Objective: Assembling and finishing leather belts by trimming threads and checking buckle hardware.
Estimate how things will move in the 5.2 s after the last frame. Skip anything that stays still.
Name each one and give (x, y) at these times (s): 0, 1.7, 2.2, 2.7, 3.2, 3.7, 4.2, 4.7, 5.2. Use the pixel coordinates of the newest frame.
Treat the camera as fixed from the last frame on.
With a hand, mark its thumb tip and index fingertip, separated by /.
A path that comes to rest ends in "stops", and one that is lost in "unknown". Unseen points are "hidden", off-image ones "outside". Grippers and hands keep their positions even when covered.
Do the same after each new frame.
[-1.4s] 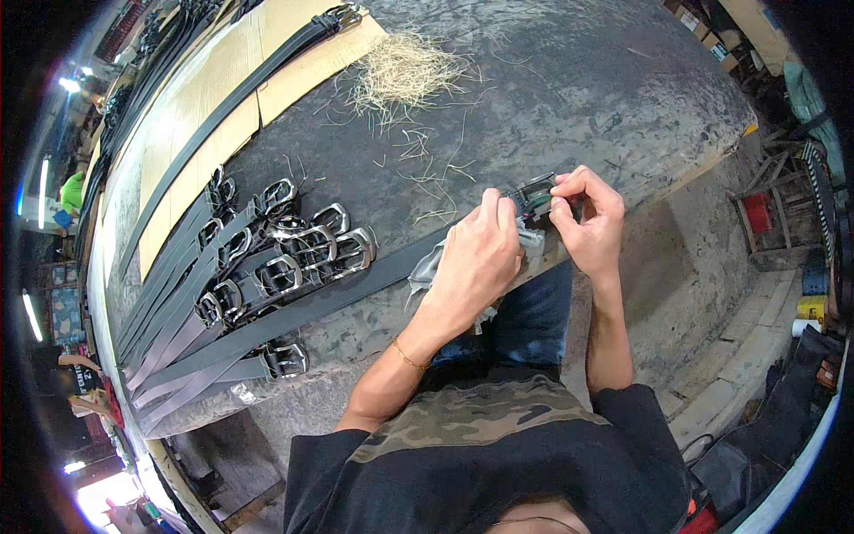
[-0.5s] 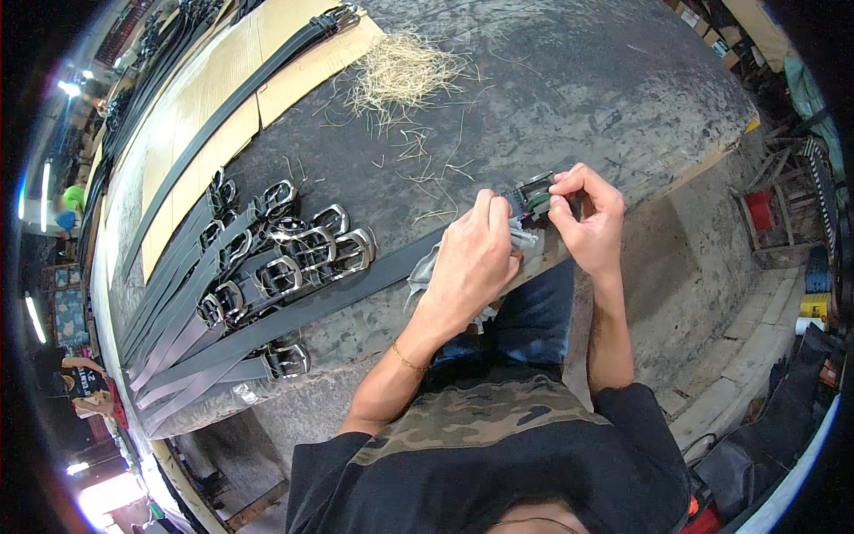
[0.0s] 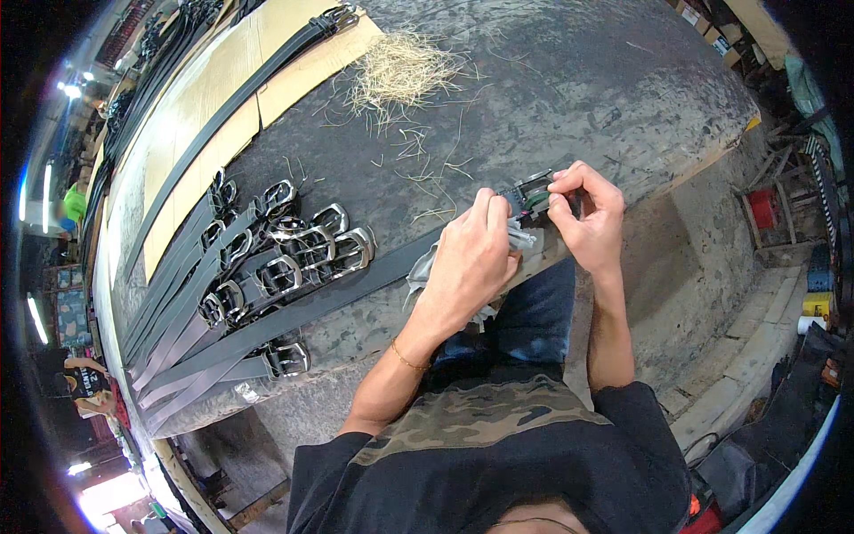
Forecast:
curved green incense piece: (538, 199) (562, 145) (561, 134) (561, 128) (634, 151) (675, 169) (710, 166) (675, 159) (671, 172)
grey cloth rag: (431, 267) (430, 230) (474, 280) (477, 272) (494, 247) (481, 259) (472, 258) (471, 260) (486, 266)
black leather belt with metal buckle: (344, 291) (362, 272) (380, 285) (378, 285) (342, 289) (342, 289) (342, 289) (342, 289) (343, 282)
left hand: (507, 246)/(504, 215) (447, 230)/(420, 198) (526, 281)/(528, 252) (532, 278)/(545, 225) (566, 301)/(547, 294) (549, 294)/(539, 288) (549, 295)/(540, 289) (548, 293)/(541, 288) (552, 341)/(537, 321)
right hand: (553, 195)/(558, 191) (580, 164)/(584, 150) (582, 155)/(587, 141) (578, 152)/(584, 137) (710, 191)/(713, 181) (693, 182)/(698, 173) (724, 169)/(724, 156) (675, 153)/(671, 135) (565, 199)/(555, 166)

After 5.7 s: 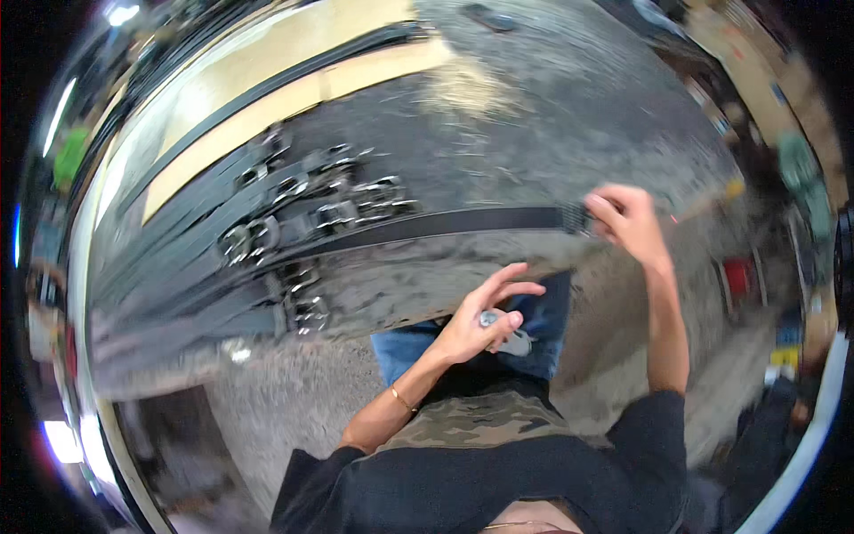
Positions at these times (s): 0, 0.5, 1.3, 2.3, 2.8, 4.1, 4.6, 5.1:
grey cloth rag: (504, 334) (224, 277) (156, 189) (154, 211) (154, 211) hidden (146, 163) (443, 252)
black leather belt with metal buckle: (380, 234) (340, 201) (321, 79) (276, 94) (261, 102) stops
left hand: (526, 319)/(527, 273) (159, 245)/(169, 232) (156, 173)/(145, 185) (188, 159)/(182, 155) (191, 159)/(186, 162) (182, 176)/(177, 180) (114, 122)/(133, 142) (477, 291)/(481, 263)
right hand: (594, 203)/(591, 212) (694, 154)/(686, 161) (459, 32)/(469, 28) (431, 50)/(435, 46) (430, 47)/(429, 35) (458, 22)/(468, 10) (677, 210)/(676, 199) (692, 200)/(692, 194)

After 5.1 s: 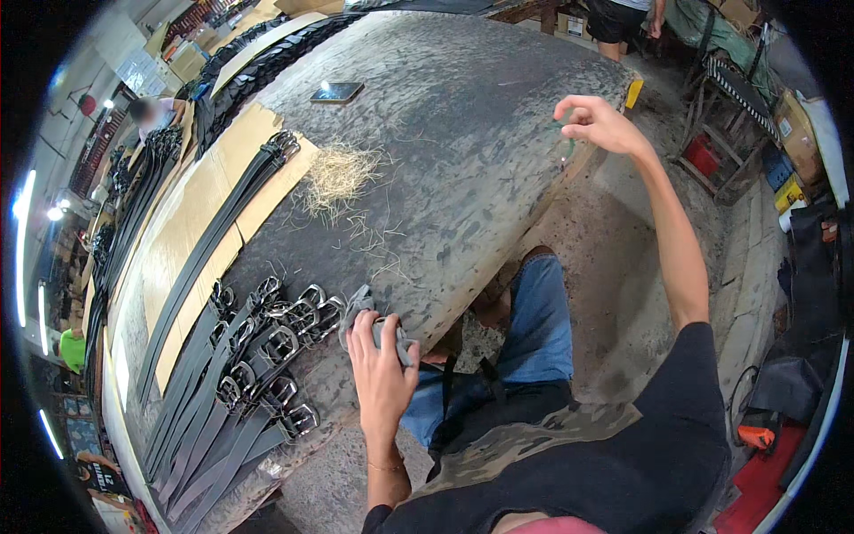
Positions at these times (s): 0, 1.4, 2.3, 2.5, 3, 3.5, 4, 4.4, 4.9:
curved green incense piece: (567, 140) (568, 134) (400, 220) (404, 255) (408, 267) (408, 268) (417, 264) (421, 276) (421, 276)
grey cloth rag: (374, 327) (261, 421) (405, 296) (420, 322) (433, 336) (433, 337) (422, 324) stops
black leather belt with metal buckle: (224, 447) (205, 472) (279, 416) (282, 397) (287, 378) stops
left hand: (403, 346)/(390, 324) (264, 425)/(248, 404) (387, 287)/(389, 282) (398, 306)/(396, 300) (402, 309)/(398, 301) (402, 310)/(398, 300) (410, 307)/(388, 281) stops
right hand: (563, 132)/(561, 126) (582, 141)/(574, 133) (432, 217)/(429, 211) (427, 248)/(428, 245) (429, 264)/(427, 260) (429, 265)/(427, 261) (436, 259)/(437, 256) (438, 272)/(440, 271) (437, 273)/(440, 272)

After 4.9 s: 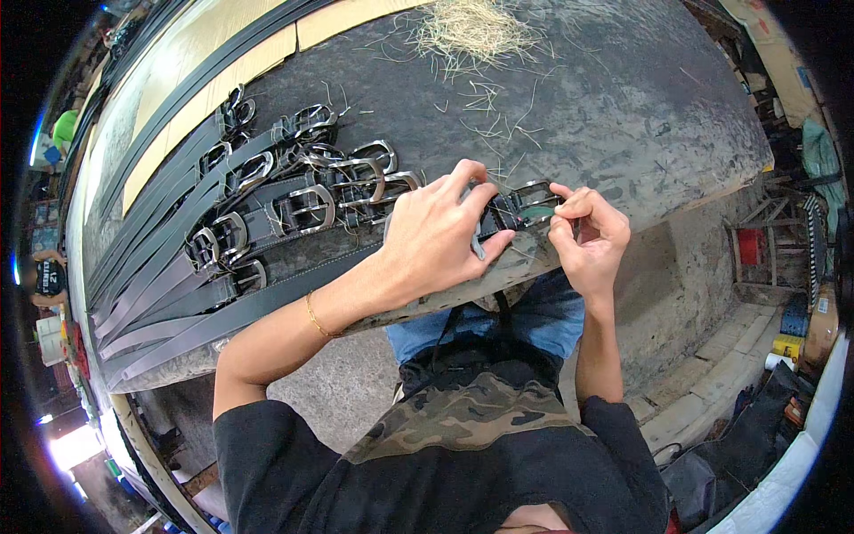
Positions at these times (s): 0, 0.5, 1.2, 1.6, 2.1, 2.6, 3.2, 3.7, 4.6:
curved green incense piece: (538, 210) (571, 139) (497, 182) (496, 181) (503, 170) (509, 160) (560, 138) (519, 199) (506, 214)
grey cloth rag: (476, 243) (395, 227) (395, 226) (395, 227) (395, 226) (388, 228) (400, 227) stops
left hand: (506, 238)/(490, 193) (475, 237)/(504, 214) (467, 252)/(498, 229) (465, 255)/(496, 230) (466, 253)/(497, 229) (463, 233)/(491, 211) (483, 257)/(502, 243) (480, 262)/(496, 250) (473, 269)/(495, 250)
right hand: (554, 215)/(562, 219) (592, 156)/(589, 145) (513, 176)/(507, 168) (512, 178)/(505, 169) unknown

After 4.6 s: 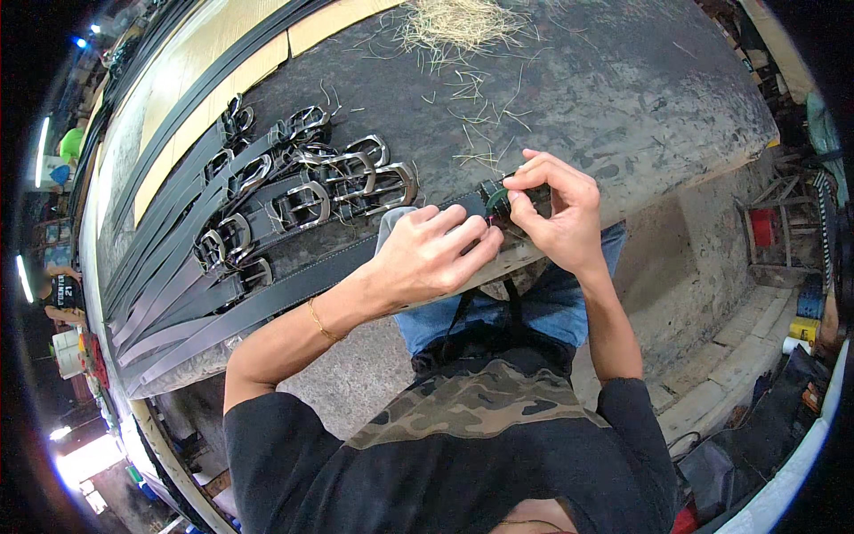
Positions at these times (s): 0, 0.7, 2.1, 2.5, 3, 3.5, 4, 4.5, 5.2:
curved green incense piece: (499, 198) (497, 195) (543, 138) (535, 170) (537, 179) (537, 176) (515, 170) (529, 153) (511, 181)
grey cloth rag: (394, 224) (393, 223) (489, 225) (496, 248) (498, 252) (498, 257) (489, 273) (486, 243) (494, 268)
black leather belt with metal buckle: (307, 280) (304, 285) (318, 295) (327, 295) (330, 288) (332, 289) (348, 301) stops
left hand: (471, 255)/(491, 235) (473, 256)/(492, 237) (505, 203)/(493, 191) (512, 219)/(505, 215) (510, 224)/(505, 218) (512, 228)/(506, 221) (510, 249)/(507, 238) (495, 219)/(485, 185) (497, 245)/(507, 219)
right hand: (515, 192)/(515, 186) (514, 191)/(514, 185) (568, 147)/(566, 134) (555, 176)/(562, 171) (553, 184)/(561, 179) (555, 180)/(561, 175) (534, 171)/(539, 164) (551, 155)/(555, 151) (528, 179)/(531, 172)

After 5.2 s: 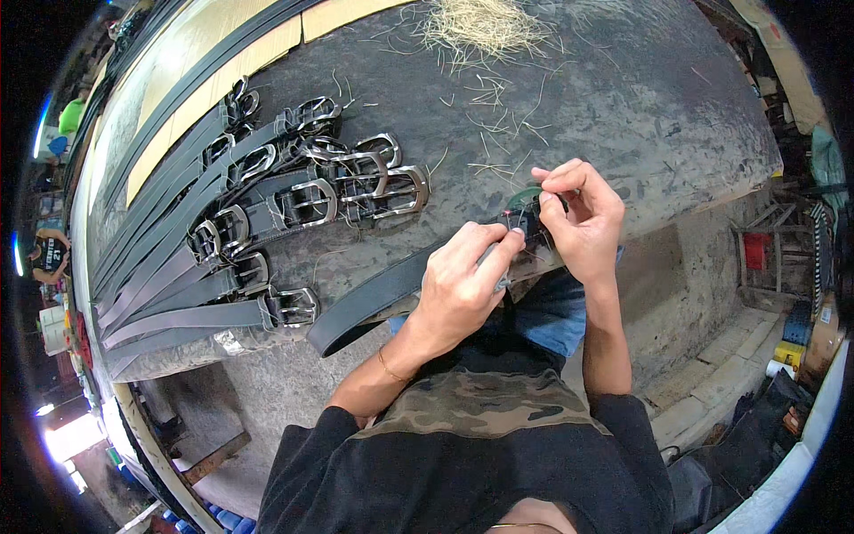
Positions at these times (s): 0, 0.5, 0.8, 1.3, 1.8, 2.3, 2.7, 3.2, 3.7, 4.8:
curved green incense piece: (524, 195) (523, 198) (524, 197) (525, 196) (557, 163) (539, 191) (534, 220) (532, 220) (530, 220) (557, 209)
grey cloth rag: (500, 282) (500, 282) (502, 280) (500, 278) (460, 247) (492, 262) (501, 307) (499, 309) (498, 310) (428, 284)
left hand: (504, 257)/(519, 234) (508, 261)/(520, 236) (510, 260)/(520, 236) (503, 265)/(516, 236) (472, 209)/(469, 186) (508, 265)/(521, 245) (510, 271)/(525, 262) (508, 280)/(522, 259) (510, 266)/(523, 263) (510, 279)/(543, 254)
right hand: (541, 194)/(546, 188) (540, 198)/(545, 193) (541, 198)/(546, 193) (541, 196)/(547, 191) (572, 173)/(578, 170) (560, 188)/(568, 189) (552, 213)/(565, 216) unknown

